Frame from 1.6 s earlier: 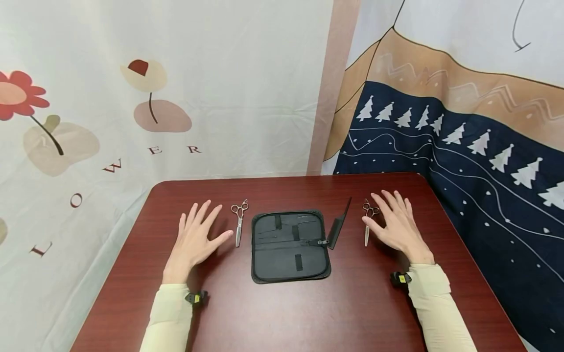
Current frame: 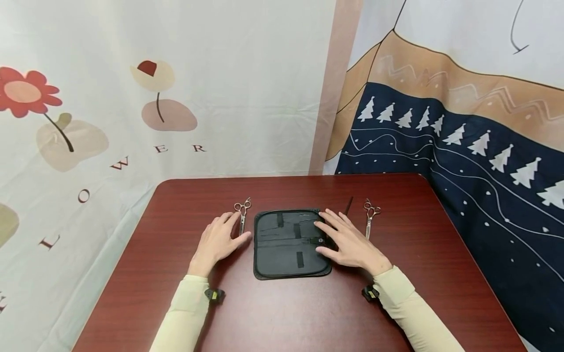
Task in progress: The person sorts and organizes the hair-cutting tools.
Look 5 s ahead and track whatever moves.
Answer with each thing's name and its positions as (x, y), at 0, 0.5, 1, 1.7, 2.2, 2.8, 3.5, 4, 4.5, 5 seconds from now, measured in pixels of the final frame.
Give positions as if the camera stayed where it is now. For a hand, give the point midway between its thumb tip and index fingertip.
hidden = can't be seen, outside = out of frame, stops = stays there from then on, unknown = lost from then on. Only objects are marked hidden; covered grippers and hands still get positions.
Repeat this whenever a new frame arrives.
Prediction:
silver hair-cutting scissors: (242, 219) (242, 219) (242, 219) (242, 221) (240, 226) (240, 225) (238, 220) (246, 209) (262, 204) (275, 203)
left hand: (236, 223) (235, 222) (232, 227) (230, 234) (229, 237) (228, 237) (225, 231) (233, 220) (250, 214) (263, 213)

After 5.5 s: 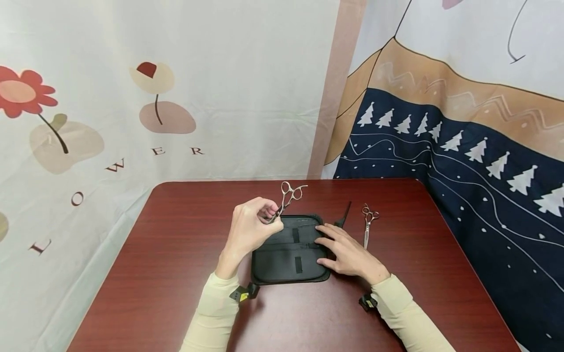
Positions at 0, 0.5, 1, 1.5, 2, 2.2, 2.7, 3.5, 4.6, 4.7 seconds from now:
silver hair-cutting scissors: (282, 207) (288, 210) (292, 212) (294, 214) (296, 216) (297, 216) (299, 219) (302, 222) stops
left hand: (269, 217) (276, 219) (278, 221) (279, 224) (279, 225) (280, 226) (283, 229) (286, 230) (290, 231) (290, 232)

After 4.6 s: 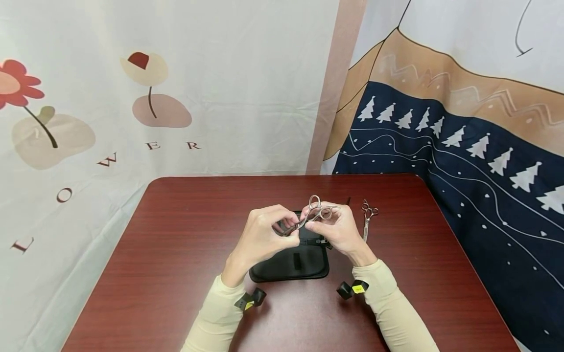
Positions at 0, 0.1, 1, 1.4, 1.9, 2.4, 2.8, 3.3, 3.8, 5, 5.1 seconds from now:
silver hair-cutting scissors: (303, 221) (303, 221) (308, 219) (313, 217) (315, 217) (318, 213) (321, 210) (318, 212) (319, 212) (315, 215) (315, 215)
left hand: (288, 229) (288, 230) (291, 229) (292, 223) (288, 213) (283, 212) (280, 211) (280, 211) (280, 211) (293, 217) (295, 218)
right hand: (297, 221) (297, 221) (302, 218) (307, 217) (307, 215) (311, 215) (310, 216) stops

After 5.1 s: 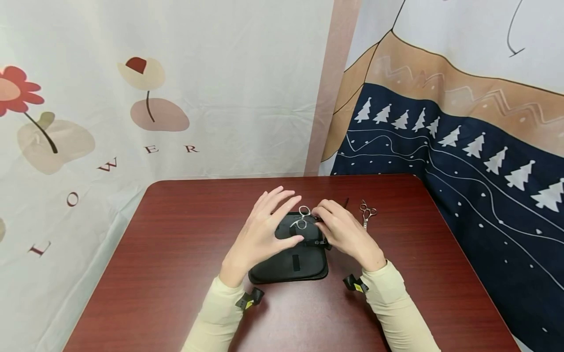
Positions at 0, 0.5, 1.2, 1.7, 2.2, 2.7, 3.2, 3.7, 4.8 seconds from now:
silver hair-cutting scissors: (313, 216) (310, 222) (308, 225) (307, 225) (307, 225) (305, 225) (305, 224) (305, 223) (300, 220)
right hand: (306, 220) (304, 224) (301, 230) (300, 230) (299, 231) (297, 230) (297, 227) (297, 225) (296, 219)

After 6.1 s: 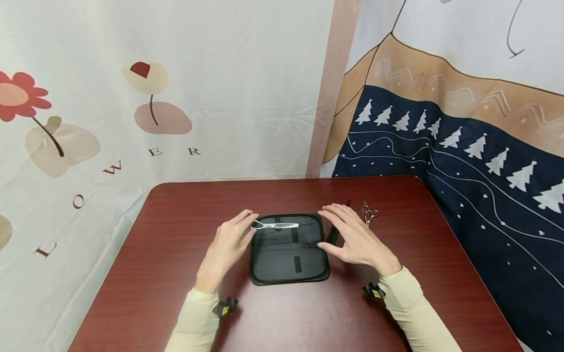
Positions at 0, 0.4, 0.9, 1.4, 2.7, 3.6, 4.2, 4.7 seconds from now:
silver hair-cutting scissors: (270, 226) (263, 229) (259, 231) (251, 229) (248, 228) (259, 227) (266, 225) (271, 224)
left hand: (249, 222) (243, 226) (239, 228) (232, 228) (228, 226) (240, 225) (249, 223) (254, 222)
right hand: (312, 230) (309, 236) (307, 250) (308, 255) unknown

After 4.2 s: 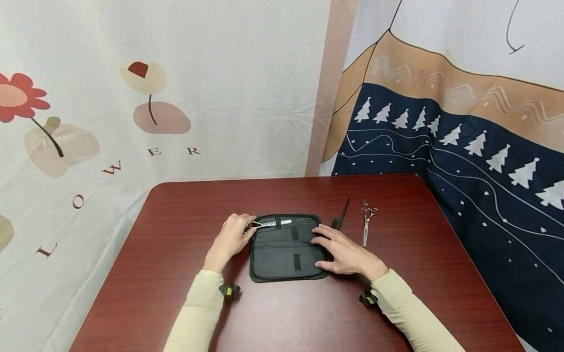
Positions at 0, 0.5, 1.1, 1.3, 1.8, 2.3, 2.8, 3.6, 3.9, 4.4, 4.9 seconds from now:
silver hair-cutting scissors: (265, 225) (271, 224) (278, 224) (280, 223) stops
left hand: (249, 222) (253, 222) (261, 222) (264, 222) (268, 222) (269, 223) (269, 222) (268, 236) (269, 251) (272, 265) (270, 265)

